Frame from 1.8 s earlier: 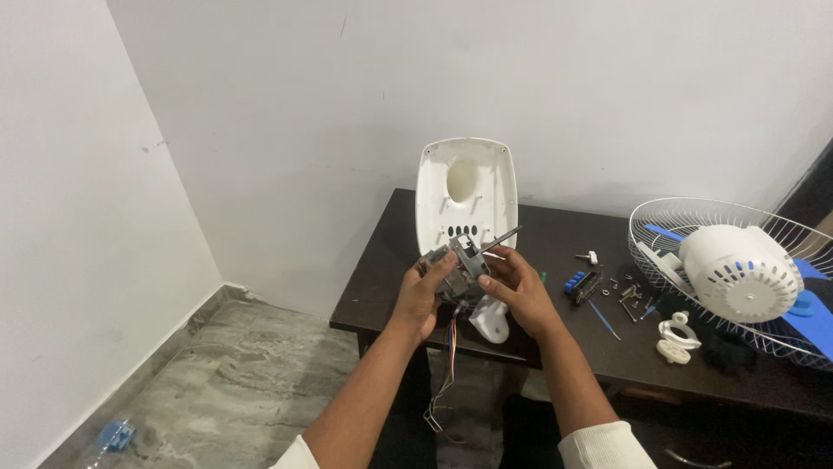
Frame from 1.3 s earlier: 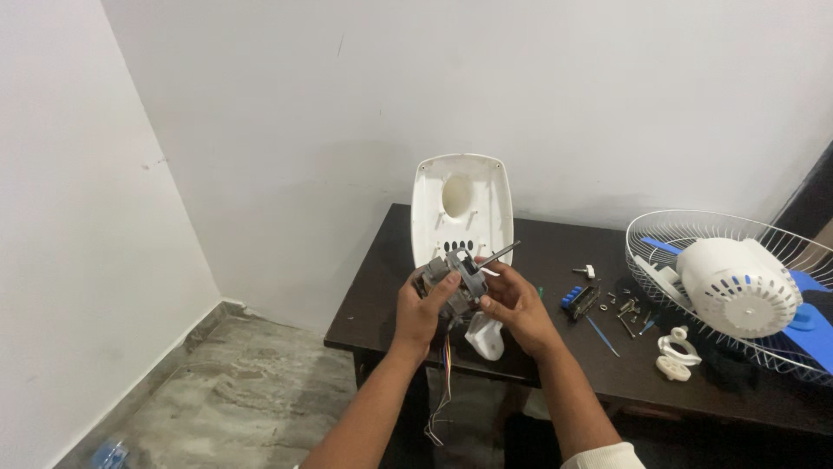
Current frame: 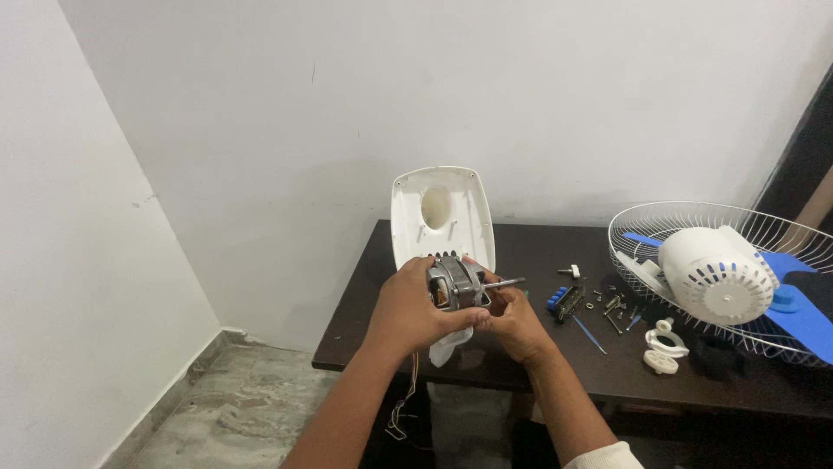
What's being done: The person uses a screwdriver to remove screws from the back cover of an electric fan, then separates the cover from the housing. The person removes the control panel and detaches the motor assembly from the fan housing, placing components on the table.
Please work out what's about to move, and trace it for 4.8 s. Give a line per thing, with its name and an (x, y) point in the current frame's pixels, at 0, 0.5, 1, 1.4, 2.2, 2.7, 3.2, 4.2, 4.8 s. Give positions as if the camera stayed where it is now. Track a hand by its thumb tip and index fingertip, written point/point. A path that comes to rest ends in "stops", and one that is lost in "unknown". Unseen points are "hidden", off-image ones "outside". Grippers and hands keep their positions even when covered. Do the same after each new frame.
grey metal fan motor with white bracket and wires: (454, 285) (475, 289) (477, 294) (453, 297) (453, 303) (494, 328) outside outside outside
left hand: (487, 319)/(429, 264) (467, 287)/(445, 255) (485, 304)/(461, 267) (463, 293)/(432, 276) (446, 286)/(432, 302) (502, 342)/(461, 318) (464, 466)/(481, 407) outside (439, 414)/(470, 455)
right hand: (473, 326)/(465, 264) (519, 282)/(477, 280) (519, 274)/(477, 284) (488, 281)/(469, 288) (485, 284)/(461, 286) (538, 314)/(503, 317) (493, 449)/(453, 466) (488, 467)/(476, 455) (494, 447)/(471, 458)

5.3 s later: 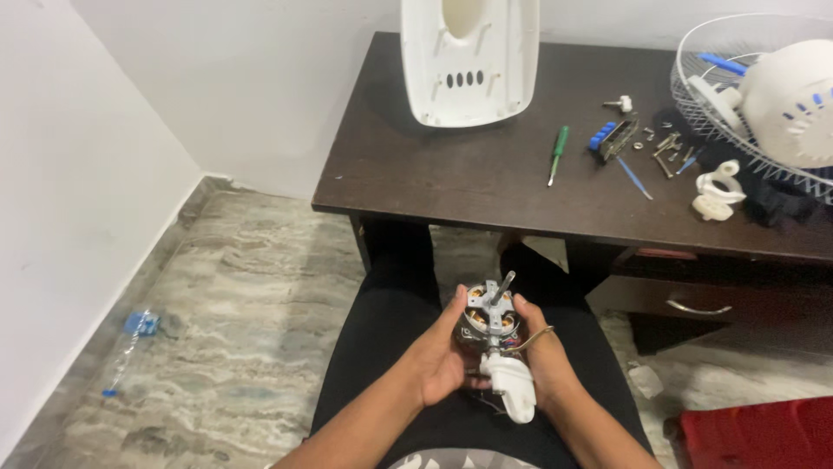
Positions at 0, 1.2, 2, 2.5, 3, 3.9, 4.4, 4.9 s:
grey metal fan motor with white bracket and wires: (491, 315) (457, 309) (435, 291) (437, 298) (438, 297) (458, 310) (457, 307) (445, 304)
left hand: (456, 289)/(497, 317) (439, 293)/(469, 301) (412, 279)/(445, 281) (433, 287)/(438, 283) (422, 282)/(439, 287) (454, 296)/(453, 299) (452, 294)/(454, 297) (437, 287)/(454, 295)
right hand: (517, 298)/(486, 308) (497, 304)/(473, 300) (485, 312)/(477, 315) (463, 352)/(451, 331) (454, 379)/(442, 315) (442, 374)/(434, 334) (445, 362)/(438, 339) (475, 338)/(466, 323)

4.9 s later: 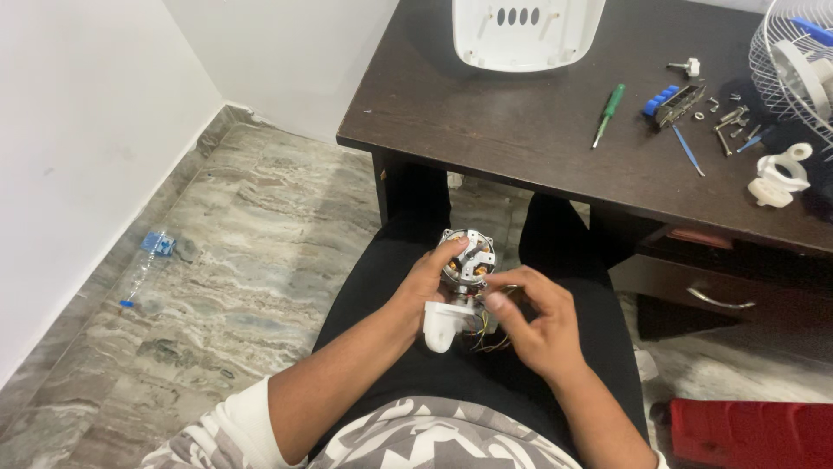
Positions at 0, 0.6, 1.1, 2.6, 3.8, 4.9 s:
grey metal fan motor with white bracket and wires: (467, 259) (459, 253) (461, 256) (459, 259) (455, 254) (473, 275)
left hand: (460, 241)/(475, 252) (445, 232)/(471, 246) (455, 238)/(470, 250) (456, 241)/(464, 247) (443, 234)/(464, 248) (446, 238)/(480, 258)
right hand: (495, 297)/(489, 280) (498, 287)/(498, 296) (515, 286)/(504, 277) (539, 259)/(524, 271) (466, 323)/(466, 307) (493, 277)/(481, 270)

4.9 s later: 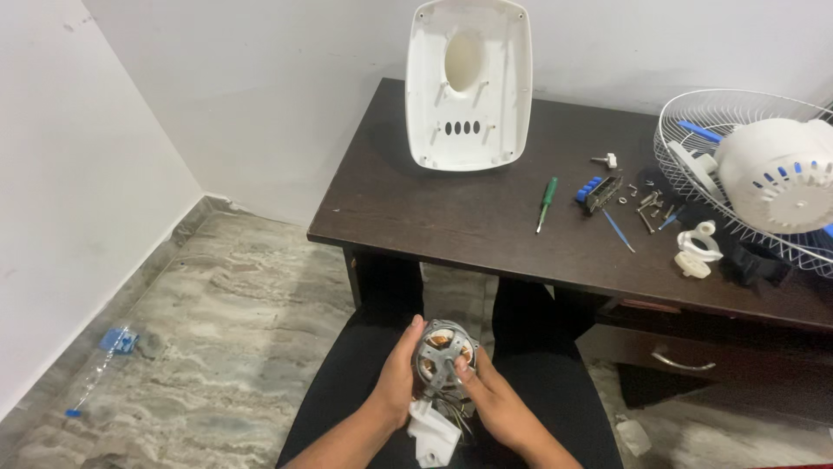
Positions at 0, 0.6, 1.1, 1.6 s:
grey metal fan motor with white bracket and wires: (444, 356) (459, 347) (489, 356) (491, 367)
left hand: (415, 321)/(449, 337) (436, 332)/(437, 308) (466, 366)/(443, 297) (470, 378)/(468, 327)
right hand: (461, 357)/(452, 349) (499, 336)/(464, 342) (520, 350)/(481, 338) (522, 357)/(476, 346)

